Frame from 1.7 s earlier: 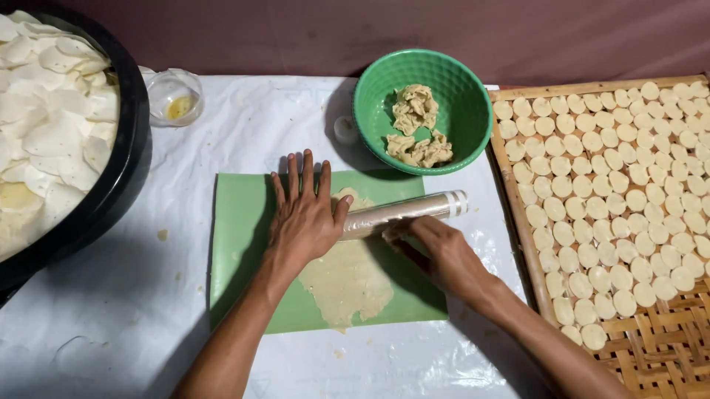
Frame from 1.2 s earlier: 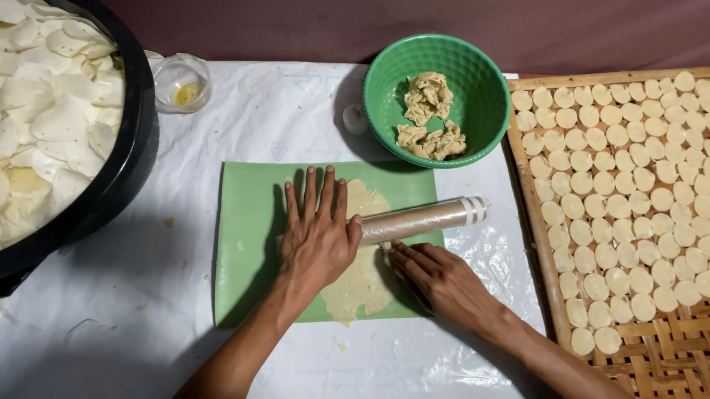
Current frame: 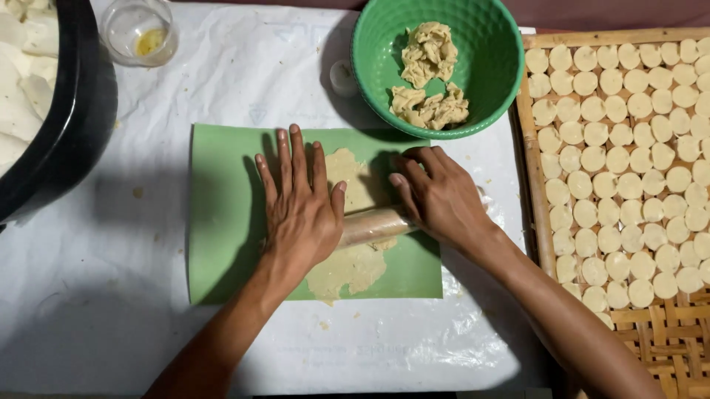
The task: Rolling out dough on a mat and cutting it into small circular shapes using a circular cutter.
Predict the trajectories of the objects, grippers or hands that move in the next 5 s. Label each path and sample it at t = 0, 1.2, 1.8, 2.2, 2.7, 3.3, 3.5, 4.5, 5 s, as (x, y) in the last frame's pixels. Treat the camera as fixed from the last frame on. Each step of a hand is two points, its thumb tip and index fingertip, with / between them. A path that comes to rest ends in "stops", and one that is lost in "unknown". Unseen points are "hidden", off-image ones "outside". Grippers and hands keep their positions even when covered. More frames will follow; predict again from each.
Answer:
plastic-wrapped rolling pin: (375, 225) (388, 243) (373, 254) (276, 239) (248, 203) (251, 188) (245, 192) (248, 189) (248, 185)
green mat: (315, 214) (315, 214) (315, 214) (306, 218) (357, 239) (428, 258) stops
flattened dough sheet: (338, 222) (338, 222) (338, 222) (317, 235) (368, 245) (456, 288) stops
small dough piece: hidden hidden hidden hidden hidden hidden (416, 100) (347, 153) (347, 156)
left hand: (343, 182)/(315, 144) (376, 235)/(339, 192) (321, 281)/(325, 240) (247, 289)/(228, 244) (230, 262)/(206, 230) (243, 232)/(216, 205) (245, 227)/(216, 201) (247, 223)/(217, 197) (248, 222)/(218, 195)
right hand: (394, 179)/(403, 171) (412, 238)/(426, 186) (468, 269)/(470, 251) (411, 298)/(414, 285) (488, 256)/(486, 277) (508, 183)/(524, 166) (418, 104)/(423, 84) (367, 172)/(351, 150) (366, 158)/(357, 146)

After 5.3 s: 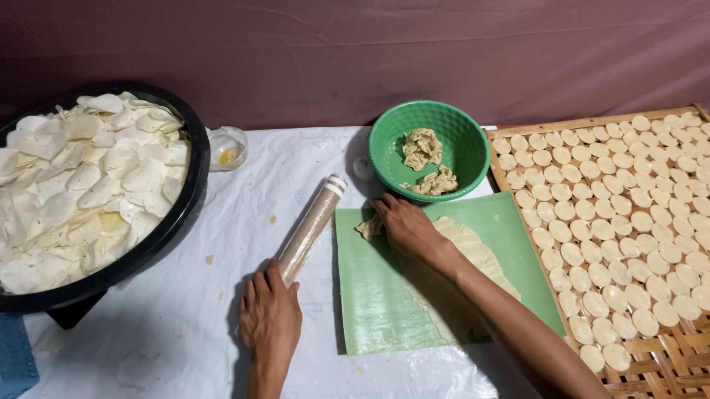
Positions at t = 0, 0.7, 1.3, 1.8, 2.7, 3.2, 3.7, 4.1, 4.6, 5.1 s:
plastic-wrapped rolling pin: (293, 255) (316, 235) (329, 238) (359, 234) (377, 248) (374, 255) (376, 252) (376, 265) (375, 269) (377, 261)
small dough piece: (369, 227) (371, 249) (378, 246) (378, 249) (372, 259) stops
left hand: (293, 286)/(271, 262) (305, 274)/(286, 244) (311, 274)/(298, 242) (335, 264)/(331, 234) (358, 267)/(370, 238) (362, 266)/(351, 232) (364, 227)/(351, 191) (363, 257)/(352, 218) (364, 262)/(351, 225) (365, 245)/(349, 202)
right hand: (386, 217)/(376, 201) (385, 257)/(386, 242) (389, 265)/(387, 245) (390, 269)/(389, 257) (389, 241)/(393, 210) (389, 257)/(395, 220) (386, 224)/(388, 223) (386, 256)/(391, 223) (383, 271)/(390, 233) (391, 246)/(394, 216)

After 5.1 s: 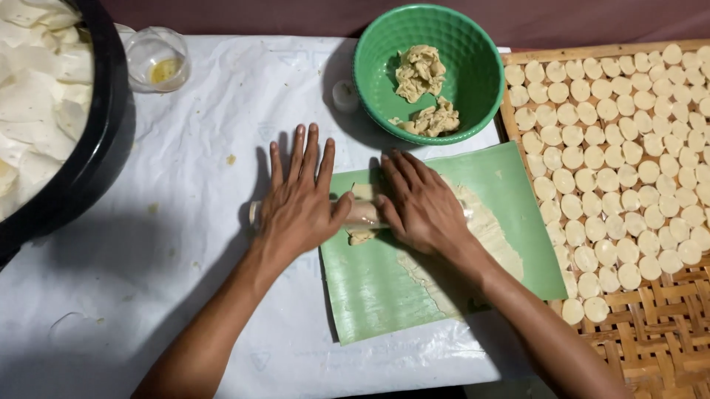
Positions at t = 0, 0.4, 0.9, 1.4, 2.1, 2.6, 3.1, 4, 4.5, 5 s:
plastic-wrapped rolling pin: (362, 214) (360, 241) (365, 255) (365, 251) (369, 268) (363, 232) (364, 207) (359, 204) (357, 217) (369, 269)
left hand: (348, 195)/(330, 142) (351, 240)/(328, 202) (352, 267)/(334, 227) (345, 219)/(314, 179) (350, 259)/(323, 216) (346, 190)/(310, 150) (346, 225)/(344, 189) (339, 185)/(320, 152) (335, 195)/(310, 152) (345, 298)/(319, 254)
right hand: (379, 197)/(384, 160) (382, 245)/(386, 200) (391, 272)/(391, 228) (373, 229)/(384, 182) (376, 272)/(389, 218) (371, 200)/(380, 167) (377, 171)/(387, 177) (367, 201)/(355, 176) (363, 201)/(372, 160) (401, 297)/(390, 261)

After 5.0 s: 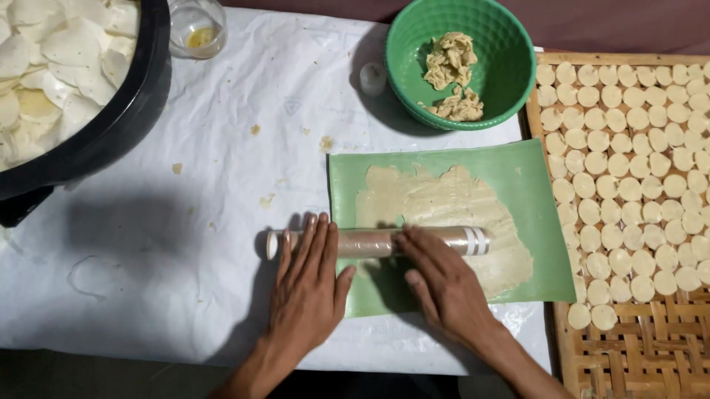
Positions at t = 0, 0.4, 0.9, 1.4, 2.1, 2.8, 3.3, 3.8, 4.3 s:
plastic-wrapped rolling pin: (378, 243) (380, 226) (380, 254) (376, 183) (380, 239) (362, 171) (356, 168) (355, 165) (363, 145)
green plastic bowl: (460, 60) (460, 60) (460, 60) (460, 60) (460, 60) (459, 78) (451, 67) (451, 55) (451, 55)
left hand: (352, 269)/(330, 223) (364, 200)/(335, 155) (366, 277)/(349, 221) (375, 148)/(347, 102) (364, 259)/(369, 220) (348, 184)/(350, 152) (345, 185)/(349, 150) (346, 182)/(349, 147) (358, 158)/(356, 118)
right hand: (408, 272)/(400, 238) (402, 203)/(426, 161) (447, 238)/(444, 200) (427, 148)/(437, 131) (479, 237)/(480, 209) (481, 133)/(489, 132) (498, 86)/(508, 66) (458, 90)/(463, 88) (476, 74)/(481, 69)

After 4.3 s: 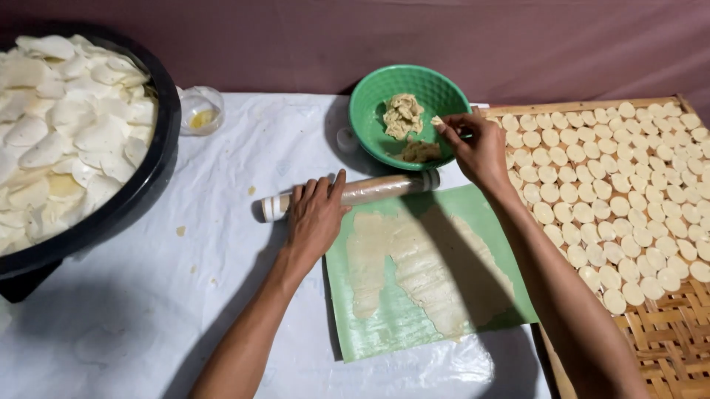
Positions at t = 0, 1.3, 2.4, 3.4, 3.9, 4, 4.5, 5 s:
plastic-wrapped rolling pin: (351, 194) (362, 242) (366, 271) (363, 240) stops
small dough piece: (438, 123) (395, 261) hidden hidden hidden hidden hidden hidden
left hand: (347, 205)/(343, 172) (349, 260)/(356, 228) (379, 277)/(353, 234) (372, 211)/(341, 183) (377, 207)/(347, 178) stops
right hand: (438, 129)/(442, 125) (401, 277)/(395, 258) (408, 272)/(426, 226) (419, 196)/(415, 187) (425, 127)/(426, 125) (427, 126)/(431, 128) (427, 124)/(429, 127) (444, 104)/(445, 95)

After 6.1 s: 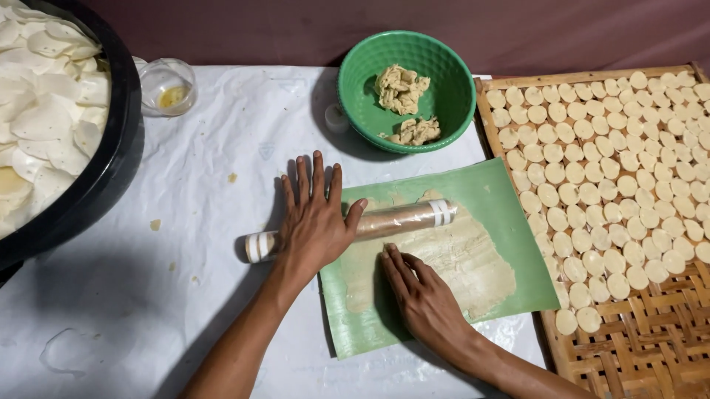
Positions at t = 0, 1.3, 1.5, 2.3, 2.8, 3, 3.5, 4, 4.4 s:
small dough piece: hidden hidden hidden hidden (423, 94) (414, 108) (414, 123) (442, 125) (468, 93)
left hand: (363, 202)/(334, 167) (372, 224)/(346, 189) (371, 214)/(345, 185) (370, 211)/(343, 186) stops
right hand: (400, 289)/(386, 252) (410, 212)/(422, 177) (392, 276)/(390, 272) (429, 88)/(429, 84) (429, 94)/(434, 87) (431, 103)/(429, 99) (442, 110)/(431, 116) (441, 109)/(436, 114) (481, 85)/(468, 79)

